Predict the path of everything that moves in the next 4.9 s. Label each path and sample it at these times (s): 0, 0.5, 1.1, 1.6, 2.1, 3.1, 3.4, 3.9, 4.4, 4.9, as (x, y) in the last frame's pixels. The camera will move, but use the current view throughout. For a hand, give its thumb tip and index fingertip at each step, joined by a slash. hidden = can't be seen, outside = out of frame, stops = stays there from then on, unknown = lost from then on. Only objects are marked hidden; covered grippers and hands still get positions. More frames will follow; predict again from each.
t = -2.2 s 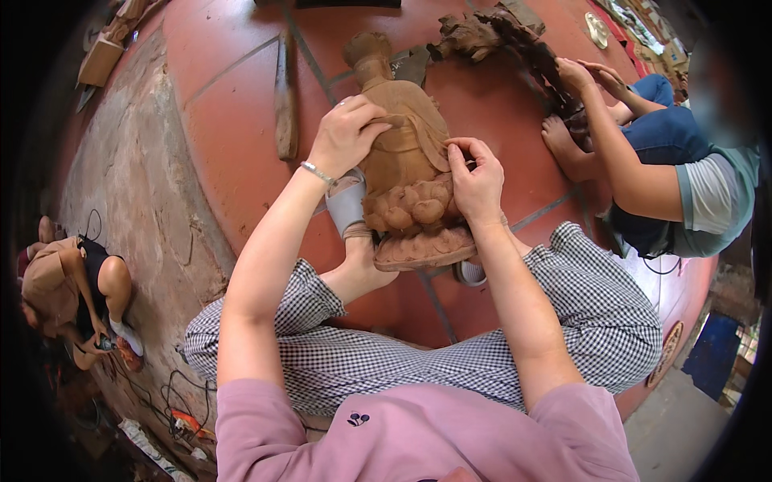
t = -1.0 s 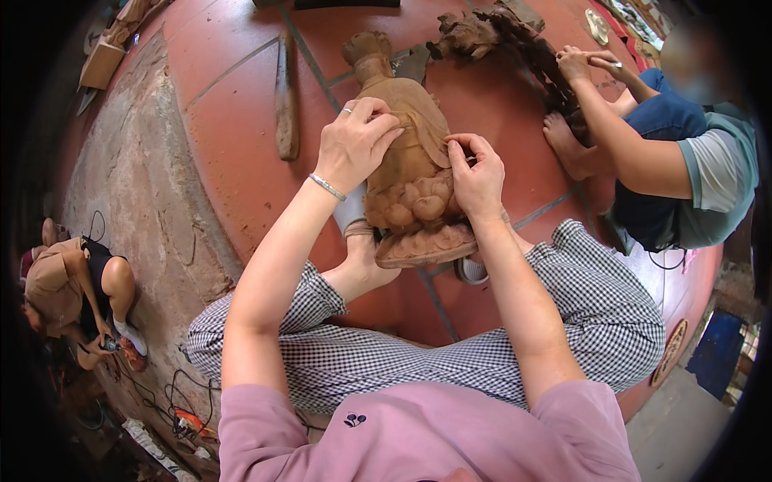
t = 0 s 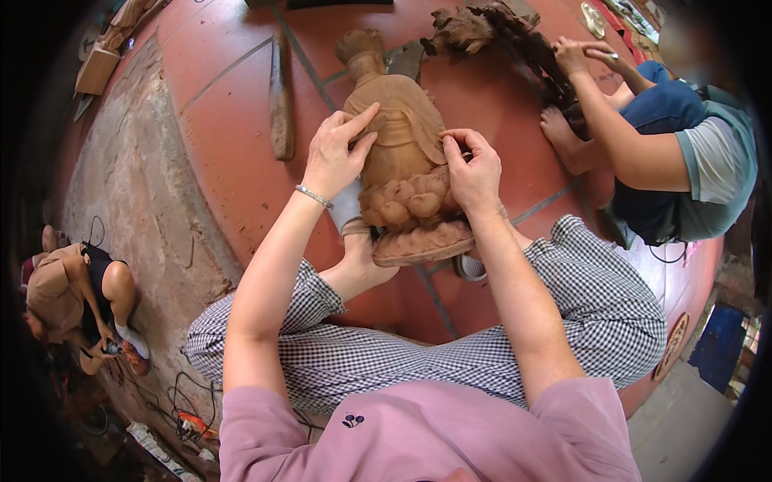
carved wooden Buddha statue: (402, 152) (400, 151) (400, 151) (401, 151) (402, 152) (431, 144) (420, 131) (415, 135) (413, 133) (412, 128)
small piece of brown sandpaper: (365, 125) (360, 125) (366, 125) (370, 132) (401, 127) (405, 111) (398, 107) (343, 133) (345, 184) (348, 180)
left hand: (371, 137)/(369, 114) (362, 129)/(357, 113) (372, 128)/(368, 121) (384, 142)/(372, 129) (391, 130)/(387, 121) (413, 122)/(403, 116) (415, 118)/(405, 110) (352, 133)/(347, 131) (339, 179)/(345, 179) (341, 181)/(346, 179)
right hand: (447, 138)/(447, 137) (448, 138)/(446, 136) (448, 138)/(446, 136) (448, 138)/(447, 136) (448, 139)/(446, 137) (473, 129)/(468, 128) (474, 123)/(470, 122) (470, 123)/(465, 124) (464, 111)/(458, 114) (463, 105)/(457, 106)

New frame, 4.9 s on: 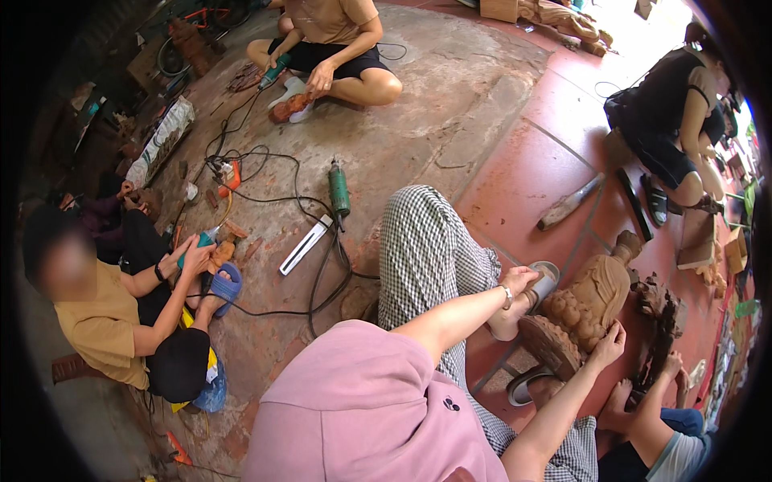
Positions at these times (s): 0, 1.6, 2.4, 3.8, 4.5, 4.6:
small piece of brown sandpaper: (538, 276) (538, 278) (550, 282) (567, 295) (572, 294) (575, 294)
left hand: (537, 271)/(537, 274) (539, 275)/(538, 278) (551, 278)/(553, 285) (566, 290)/(567, 295) (571, 287)/(571, 293) (574, 287)/(573, 291)
right hand: (617, 322)/(614, 320) (617, 323)/(614, 320) (609, 323)/(613, 322) (588, 345)/(591, 332) (600, 346)/(605, 344) (603, 339)/(607, 336)

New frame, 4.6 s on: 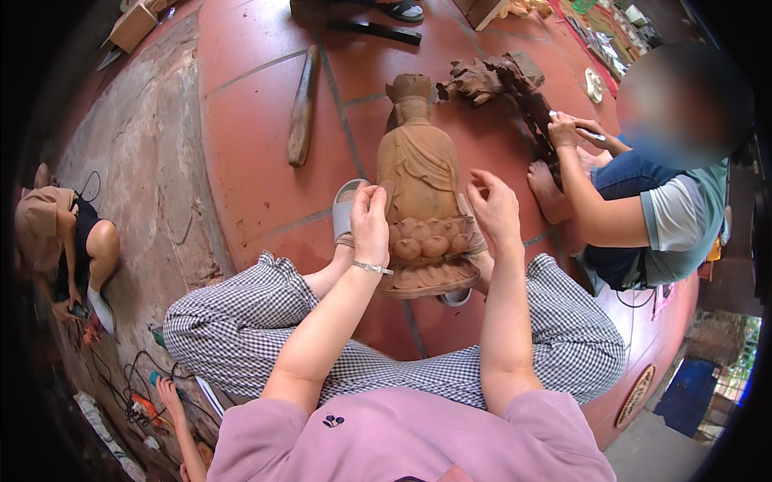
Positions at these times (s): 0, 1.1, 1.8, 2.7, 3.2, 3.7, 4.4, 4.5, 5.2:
carved wooden Buddha statue: (420, 193) (413, 190) (411, 182) (402, 188) (403, 182) stops
small piece of brown sandpaper: (387, 189) (432, 140) hidden hidden hidden hidden hidden hidden hidden
left hand: (377, 187)/(382, 189) (433, 214)/(431, 205) (441, 207)/(435, 203) (435, 202)/(431, 206) stops
right hand: (465, 188)/(468, 176) (435, 147)/(428, 136) (443, 146)/(432, 135) (428, 128)/(418, 116) (436, 133)/(427, 121) (443, 139)/(434, 127) (442, 137)/(435, 125) (441, 132)/(435, 121) (445, 141)/(438, 129)

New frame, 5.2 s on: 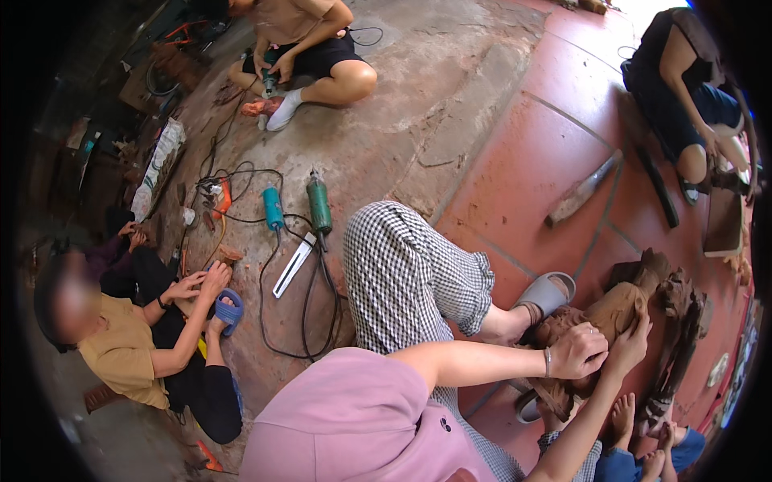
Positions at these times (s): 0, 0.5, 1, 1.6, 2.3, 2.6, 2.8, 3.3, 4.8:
left hand: (602, 354)/(596, 352) (601, 354)/(596, 353) (602, 354)/(596, 353) (600, 354)/(595, 354) (594, 349)/(589, 349) (588, 342)/(583, 343) (589, 339)/(582, 342) (589, 345)/(583, 348) (589, 349)/(587, 352)
right hand: (636, 316)/(640, 304) (635, 305)/(638, 294) (638, 299)/(640, 289) (635, 310)/(637, 300) (630, 299)/(636, 285) (625, 301)/(632, 294) (629, 299)/(636, 294) (633, 303)/(639, 298) (632, 307)/(648, 292)

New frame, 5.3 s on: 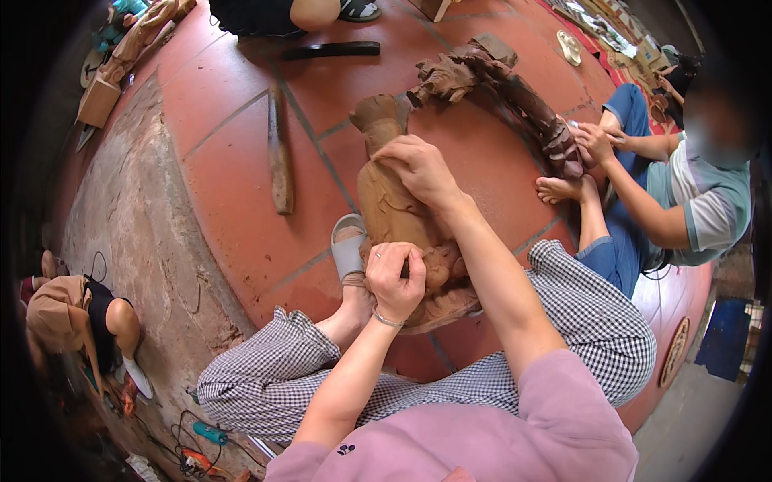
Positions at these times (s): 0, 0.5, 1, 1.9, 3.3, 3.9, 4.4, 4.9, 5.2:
small piece of brown sandpaper: (376, 159) (382, 152) (391, 154) (410, 164) (389, 165) hidden hidden (373, 159) (410, 173)
right hand: (393, 157)/(387, 152) (388, 153)/(384, 147) (403, 161)/(398, 157) (413, 172)/(412, 165) (388, 173)/(385, 169) (379, 165)/(375, 161) (384, 166)/(376, 157) (385, 164)/(377, 157) (417, 188)/(413, 180)

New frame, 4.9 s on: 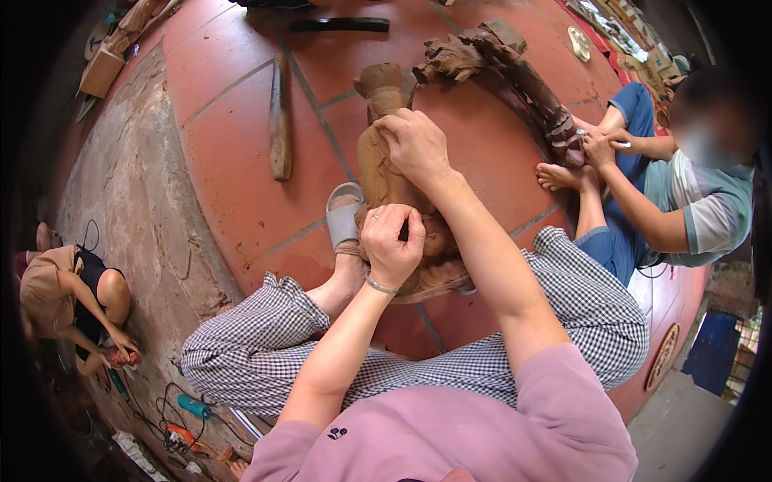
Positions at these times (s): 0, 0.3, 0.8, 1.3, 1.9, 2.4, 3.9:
small piece of brown sandpaper: (378, 127) (415, 143) (382, 124) (393, 147) (407, 160) (410, 151) (422, 151)
right hand: (390, 131)/(382, 125) (421, 158)/(417, 150) (379, 141)/(379, 134) (396, 156)/(395, 150) (407, 164)/(407, 161) (409, 159)/(409, 155) (424, 158)/(425, 152)

